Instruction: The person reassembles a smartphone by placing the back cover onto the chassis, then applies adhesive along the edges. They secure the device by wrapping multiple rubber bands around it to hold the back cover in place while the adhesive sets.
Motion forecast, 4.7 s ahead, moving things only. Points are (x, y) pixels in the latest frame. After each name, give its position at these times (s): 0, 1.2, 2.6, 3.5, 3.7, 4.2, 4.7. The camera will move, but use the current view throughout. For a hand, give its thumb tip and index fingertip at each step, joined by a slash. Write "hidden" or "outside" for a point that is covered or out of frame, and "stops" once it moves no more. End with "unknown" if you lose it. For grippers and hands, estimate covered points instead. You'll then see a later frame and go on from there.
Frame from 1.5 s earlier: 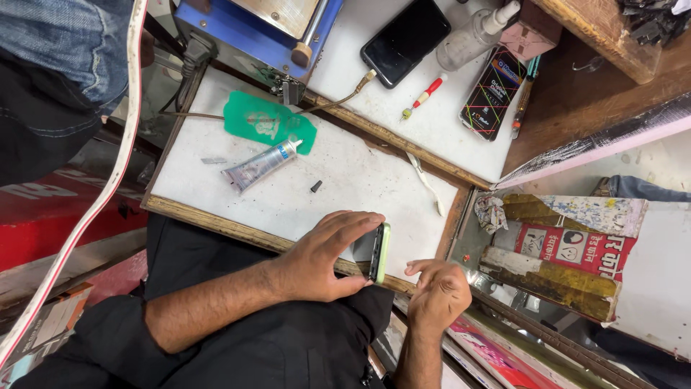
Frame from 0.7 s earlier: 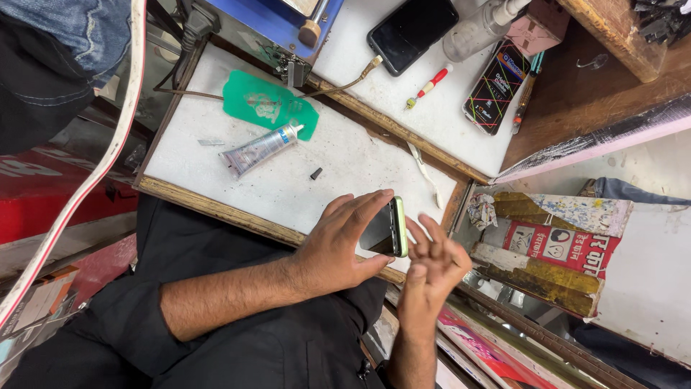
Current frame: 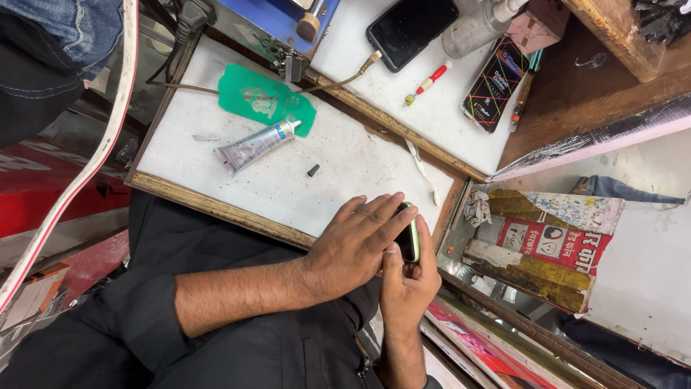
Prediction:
light green smartphone: (408, 234) (374, 218) (378, 212) (378, 212) (378, 212) (378, 212) (367, 213)
adhesive tube: (256, 146) (265, 141) (364, 241) (367, 237) (371, 238) (492, 142) (502, 130)
small black tube cap: (313, 170) (313, 170) (384, 205) (387, 209) hidden hidden hidden
left hand: (394, 256)/(410, 209) (281, 174)/(266, 140) (379, 217)/(385, 203) (374, 219)/(386, 204) (377, 225)/(394, 210) (322, 204)/(331, 178) (337, 231)/(352, 190)
right hand: (393, 246)/(419, 218) (409, 221)/(406, 212) (337, 232)/(340, 232) (342, 232)/(345, 227) (345, 231)/(344, 230) (481, 149)/(528, 140) (471, 168)/(466, 171)

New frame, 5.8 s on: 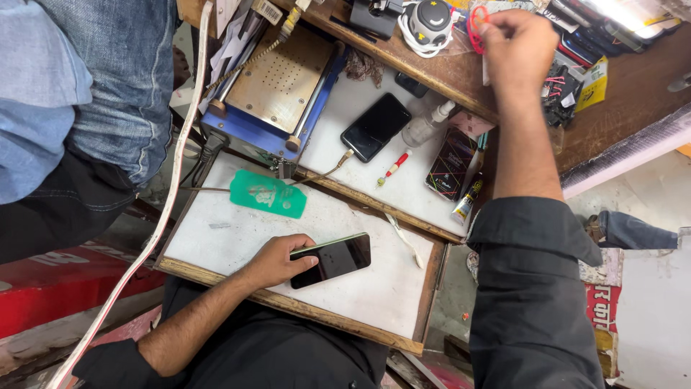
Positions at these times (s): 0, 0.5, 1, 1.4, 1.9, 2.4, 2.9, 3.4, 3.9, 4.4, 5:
light green smartphone: (330, 260) (330, 261) (331, 261) (328, 259) (315, 254) (314, 245) (322, 314) (315, 290) (325, 287) (385, 292) (360, 274)
bunch of red and orange rubber bands: (477, 28) (468, 59) (466, 60) (472, 60) (470, 64) (470, 64) hidden hidden hidden hidden hidden
pink rubber band: hidden hidden hidden hidden (433, 165) (363, 259) (350, 275) (348, 273) (352, 274) (349, 259) (371, 269)
left hand: (318, 260)/(318, 254) (321, 259)/(321, 252) (324, 259)/(324, 252) (324, 256)/(326, 249) (314, 249)/(300, 238) (325, 254)/(324, 239) (335, 303)/(345, 291) (337, 273)/(338, 261) (338, 276)/(335, 263) (300, 253)/(293, 264) (321, 297)/(307, 287)
right hand: (482, 12)/(486, 4) (480, 34)/(485, 25) (490, 64)/(489, 52) (490, 54)/(490, 52) (447, 163)/(447, 167) (374, 253)/(369, 253) (359, 271)/(357, 271) (370, 303)/(356, 296) (366, 271)/(345, 270) (433, 264)/(417, 252) (408, 258)/(393, 247)

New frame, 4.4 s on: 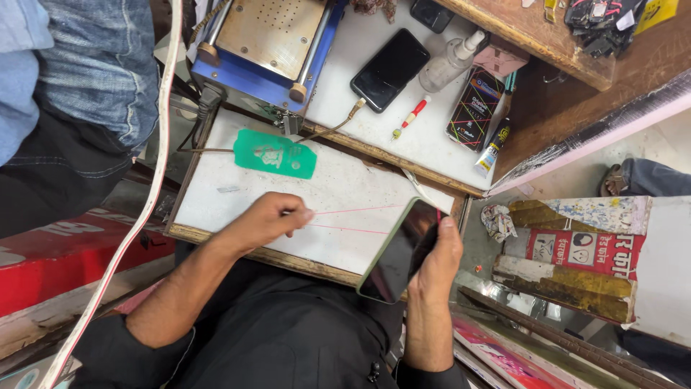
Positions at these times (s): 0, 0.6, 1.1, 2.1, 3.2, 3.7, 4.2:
light green smartphone: (402, 251) (375, 234) (367, 230) (373, 199) (358, 187) (358, 193) (346, 198)
pink rubber band: (362, 218) (386, 228) (387, 225) (369, 192) (349, 205) (361, 192) (351, 193)
left hand: (310, 215)/(304, 226) (335, 258)/(320, 248) (339, 236)/(325, 225) (342, 216)/(327, 212) (335, 237)/(319, 223) (321, 212)/(316, 202) (322, 201)/(325, 193)
right hand: (450, 220)/(433, 209) (424, 215)/(407, 204) (393, 216)/(383, 212) (365, 199)/(365, 181) (366, 195)/(359, 174) (349, 196)/(357, 182) (344, 199)/(346, 184)

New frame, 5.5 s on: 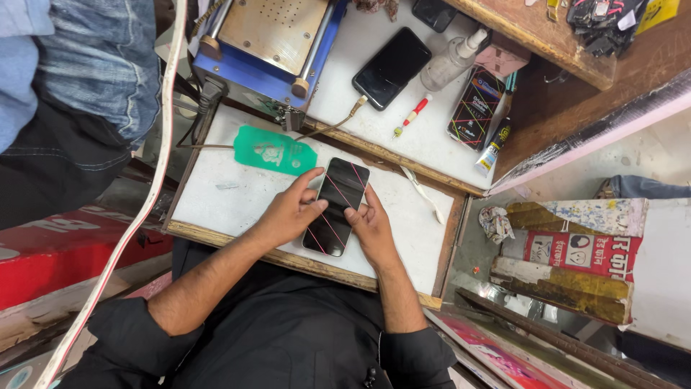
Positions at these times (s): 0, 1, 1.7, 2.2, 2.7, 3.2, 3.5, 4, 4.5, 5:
light green smartphone: (336, 206) (328, 205) (328, 204) (323, 204) (309, 209) (322, 246) (307, 277) (281, 193) (298, 163) (327, 197)
pink rubber band: (337, 202) (330, 198) (331, 198) (325, 197) (311, 201) (326, 238) (313, 279) (283, 190) (295, 161) (287, 162)
pink rubber band: hidden hidden hidden outside (389, 162) (353, 214) (353, 245) (337, 200) (330, 188) (330, 199)
left hand: (325, 202)/(324, 168) (322, 205)/(323, 176) (325, 203)/(326, 173) (317, 201)/(324, 171) (313, 190)/(329, 174) (320, 236)/(347, 224) (322, 270)/(338, 267) (284, 183)/(294, 166) (300, 165)/(279, 168) (336, 219)/(324, 177)
right hand: (342, 204)/(357, 169) (361, 213)/(364, 201) outside outside (399, 157)/(392, 157) (348, 222)/(339, 217) (406, 198)/(375, 213) (381, 240)/(371, 252) (338, 256)/(344, 238) (306, 243)/(326, 215)

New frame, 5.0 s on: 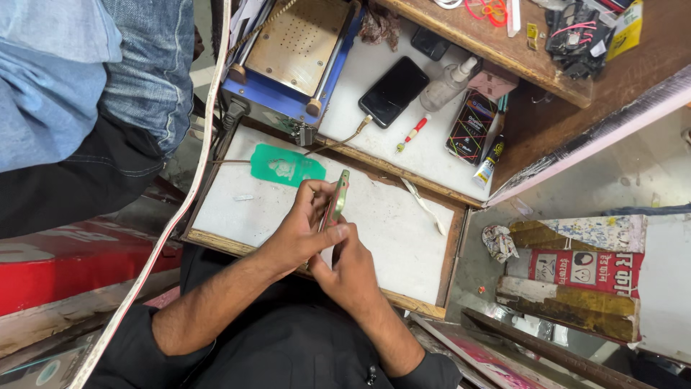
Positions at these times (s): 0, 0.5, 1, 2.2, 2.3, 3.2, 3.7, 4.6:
light green smartphone: (336, 209) (292, 180) (323, 186) (327, 180) (321, 176) (352, 222) (351, 250) (334, 249)
pink rubber band: (298, 177) (291, 178) (324, 189) (327, 182) (322, 177) (350, 222) (351, 250) (332, 248)
pink rubber band: (338, 211) (337, 201) (325, 179) (325, 169) (319, 165) (363, 225) (356, 238) (341, 231)
left hand: (344, 228)/(333, 190) (296, 181)/(281, 160) (329, 189)/(310, 175) (327, 206)/(306, 171) (322, 201)/(306, 167) (307, 221)/(312, 201) (324, 230)/(366, 251) (326, 230)/(349, 233)
right hand: (314, 254)/(334, 227) (365, 241)/(371, 238) (313, 244)/(331, 231) (343, 234)/(345, 209) (351, 237)/(348, 216) (399, 215)/(392, 202) (402, 191)/(380, 182) (359, 236)/(363, 219)

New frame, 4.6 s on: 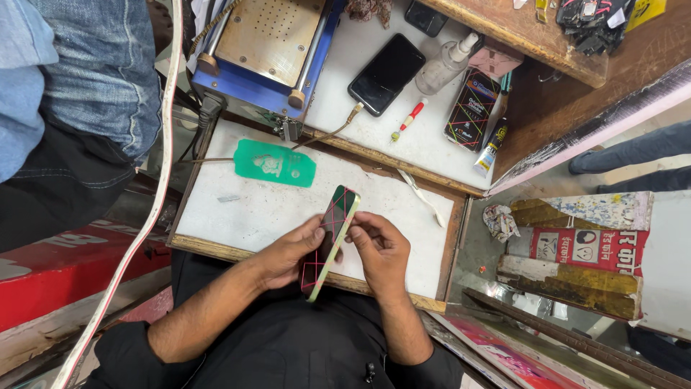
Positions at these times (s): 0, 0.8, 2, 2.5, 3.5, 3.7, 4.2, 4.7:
light green smartphone: (329, 243) (320, 241) (338, 223) (352, 226) (340, 224) (334, 229) (334, 214) (347, 218)
pink rubber band: (327, 243) (320, 241) (338, 221) (352, 224) (340, 224) (334, 229) (334, 211) (349, 211)
pink rubber band: (336, 225) (331, 225) (340, 206) (354, 214) (335, 208) (332, 200) (311, 219) (293, 236)
left hand: (319, 226)/(344, 225) (302, 234)/(349, 233) (346, 262)/(318, 193) (329, 230)/(328, 200) (326, 197)/(320, 191) (334, 186)/(333, 183) (354, 278)/(367, 262) (273, 234)/(270, 232)
right hand: (355, 229)/(358, 211) (345, 234)/(348, 222) (356, 234)/(353, 218) (371, 227)/(369, 209) (358, 227)/(360, 206) (350, 231)/(351, 211) (345, 229)/(349, 207) (353, 226)/(358, 207)

